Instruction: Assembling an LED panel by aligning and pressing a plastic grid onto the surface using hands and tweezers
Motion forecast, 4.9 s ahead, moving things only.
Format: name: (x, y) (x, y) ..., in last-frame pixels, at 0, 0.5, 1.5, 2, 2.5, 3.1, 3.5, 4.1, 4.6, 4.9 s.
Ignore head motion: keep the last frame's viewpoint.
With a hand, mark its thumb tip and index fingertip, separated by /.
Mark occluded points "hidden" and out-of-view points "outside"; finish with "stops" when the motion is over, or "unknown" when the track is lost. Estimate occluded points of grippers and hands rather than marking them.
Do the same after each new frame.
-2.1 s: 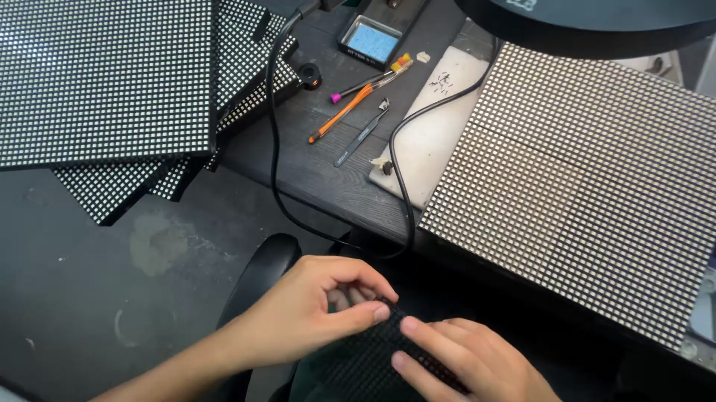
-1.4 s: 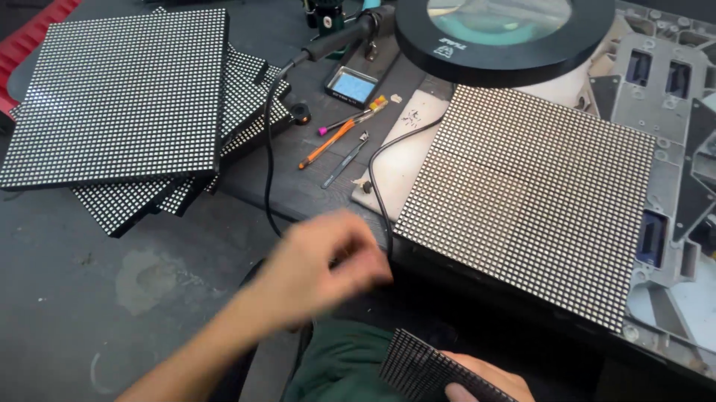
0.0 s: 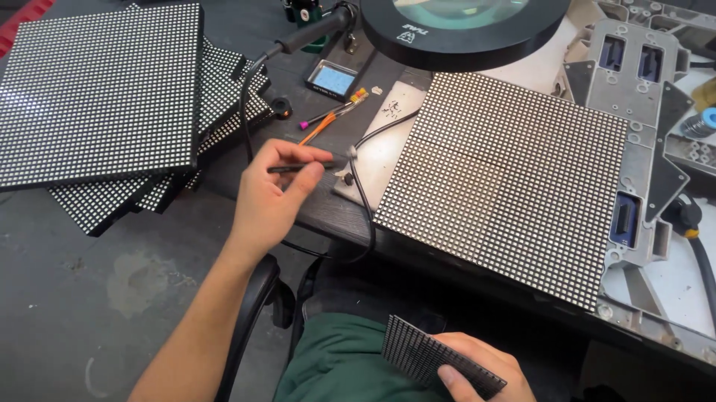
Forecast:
black plastic grid: (434, 358) (431, 359) (447, 371) (457, 364) (463, 369) (463, 377) (460, 378) (470, 385) (471, 394) (470, 395)
black curved tweezers: (302, 168) (321, 178) (367, 288) (379, 322) (395, 334) (428, 310) (431, 305) (401, 274) (405, 275) (410, 278)
left hand: (319, 167)/(312, 163) (332, 180)/(331, 180) (384, 293)/(400, 290) (401, 326)/(400, 313) (417, 335)/(405, 335) (418, 339)/(417, 339) (424, 338)/(419, 335) (401, 286)/(407, 272) (411, 297)/(420, 275) (414, 301)/(423, 279)
right hand: (441, 366)/(422, 342) (436, 369)/(414, 344) (465, 369)/(445, 339) (467, 376)/(455, 335) (469, 377)/(457, 335) (486, 370)/(470, 331) (482, 368)/(471, 331) (486, 370)/(463, 342) (486, 373)/(464, 355) (483, 371)/(462, 353)

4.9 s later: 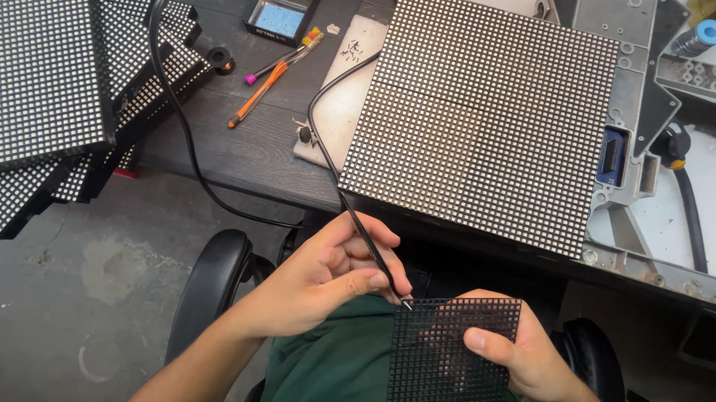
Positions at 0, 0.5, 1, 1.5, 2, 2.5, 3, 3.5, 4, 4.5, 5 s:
black plastic grid: (453, 357) (456, 358) (454, 360) (452, 361) (449, 343) (454, 341) (470, 360) (567, 330) (502, 221) (522, 304) (521, 307)
black curved tweezers: (375, 251) (388, 261) (382, 259) (246, 116) (273, 135) stops
left hand: (383, 274)/(392, 249) (389, 281)/(394, 280) (381, 282)/(390, 275) (236, 154)/(231, 109) (289, 187)/(299, 187) (411, 292)/(402, 302) (415, 317)/(408, 325) (396, 335)/(384, 316) (422, 242)/(422, 224) (434, 287)/(437, 294) (431, 288)/(437, 286)
right hand: (465, 332)/(443, 314) (466, 335)/(444, 317) (462, 339)/(440, 318) (463, 352)/(441, 329) (471, 346)/(454, 316) (466, 343)/(448, 318) (478, 366)/(459, 333) (566, 398)/outside (662, 267)/(688, 214) (599, 311)/(605, 325) (630, 326)/(612, 318)

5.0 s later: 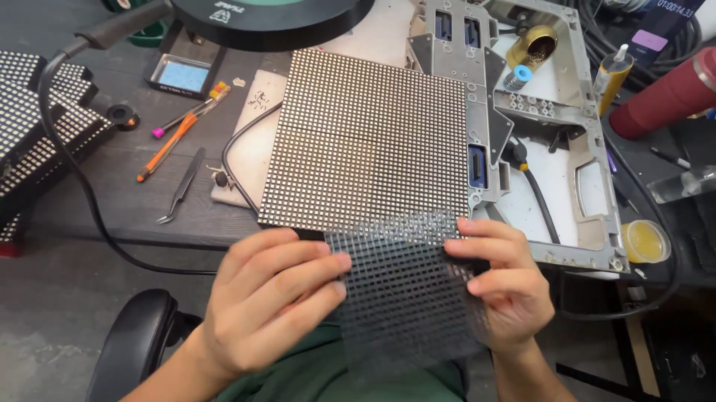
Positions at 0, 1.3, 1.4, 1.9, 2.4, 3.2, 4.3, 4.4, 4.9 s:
black plastic grid: (405, 293) (321, 175) (319, 174) (313, 169) (308, 168) (300, 169) (304, 172) stops
left hand: (329, 291)/(336, 290) (309, 230)/(280, 167) (307, 227)/(277, 167) (300, 221)/(273, 159) (297, 221)/(267, 163) (288, 217)/(263, 165) (279, 222)/(248, 215) stops
right hand: (482, 289)/(475, 288) (355, 235)/(369, 185) (354, 232)/(367, 185) (352, 230)/(361, 184) (338, 235)/(334, 208) (297, 232)/(271, 206) (300, 225)/(272, 207) (301, 225)/(273, 210) (308, 225)/(274, 210)

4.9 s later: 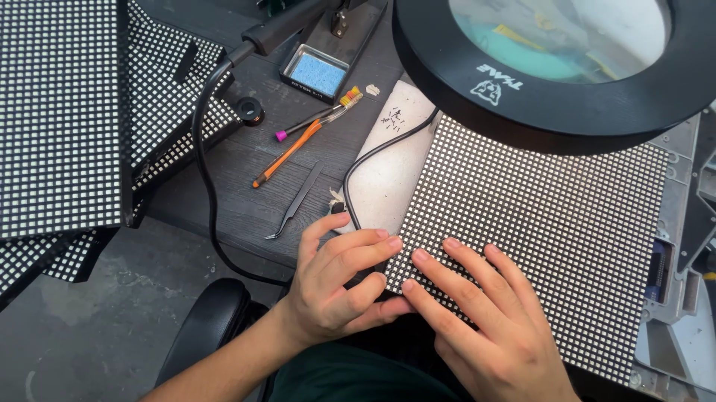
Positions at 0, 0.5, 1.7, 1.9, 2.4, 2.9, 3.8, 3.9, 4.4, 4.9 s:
black plastic grid: (461, 250) (471, 251) (512, 267) (515, 262) (540, 269) (548, 279) (503, 281) (496, 282) (505, 279) (475, 258)
left hand: (412, 305)/(381, 284) (418, 311)/(385, 289) (511, 327)/(512, 223) (521, 322)/(502, 226) (568, 347)/(552, 243) (575, 354)/(558, 256) (532, 379)/(554, 262) (524, 377)/(550, 262) (538, 360)/(541, 263) (516, 354)/(532, 246)
right hand: (445, 315)/(409, 287) (447, 322)/(415, 289) (455, 340)/(438, 312) (452, 342)/(436, 307) (472, 344)/(450, 315) (481, 350)/(458, 319) (402, 355)/(411, 304) (396, 354)/(408, 304) outside/(449, 343) (568, 227)/(577, 232)

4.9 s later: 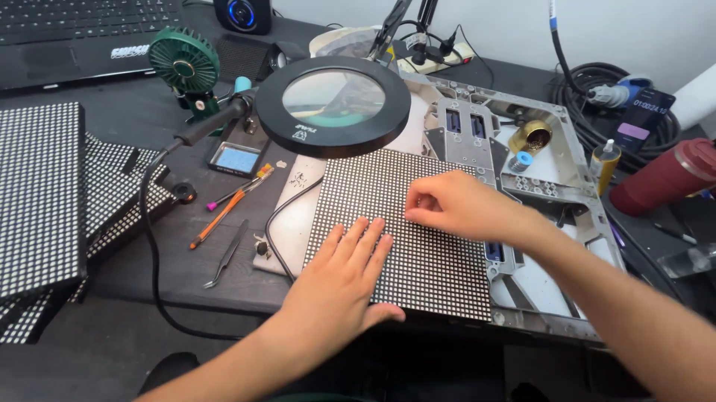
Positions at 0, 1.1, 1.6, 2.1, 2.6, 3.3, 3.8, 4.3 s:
left hand: (404, 318)/(389, 236) (405, 324)/(384, 237) (405, 322)/(390, 239) (404, 323)/(390, 236) (404, 325)/(390, 240) (404, 323)/(392, 249) (396, 336)/(396, 261) (389, 356)/(394, 276)
right hand: (407, 219)/(414, 221) (386, 217)/(395, 207) (360, 213)/(371, 207) (327, 211)/(346, 204) (351, 214)/(376, 198) (393, 236)/(425, 205) (375, 242)/(410, 215) (359, 249)/(392, 218)

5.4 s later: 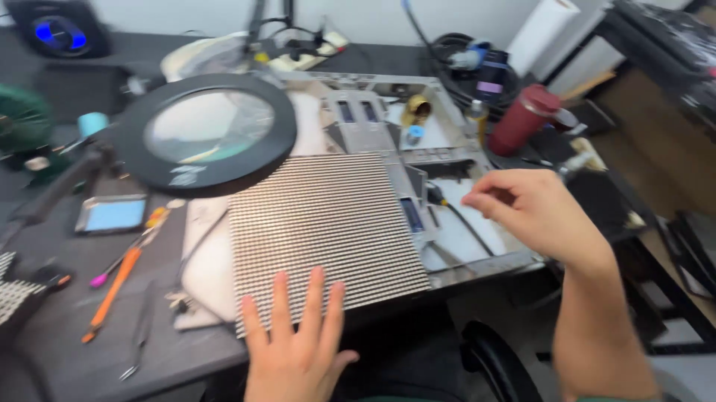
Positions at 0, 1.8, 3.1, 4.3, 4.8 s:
left hand: (351, 359)/(342, 283) (192, 227)/(191, 230) (255, 367)/(265, 358) (227, 362)/(218, 323) (227, 373)/(219, 324)
right hand: (468, 198)/(472, 209) (376, 388)/outside (272, 327)/(212, 349) (278, 334)/(223, 355) (278, 341)/(219, 371)

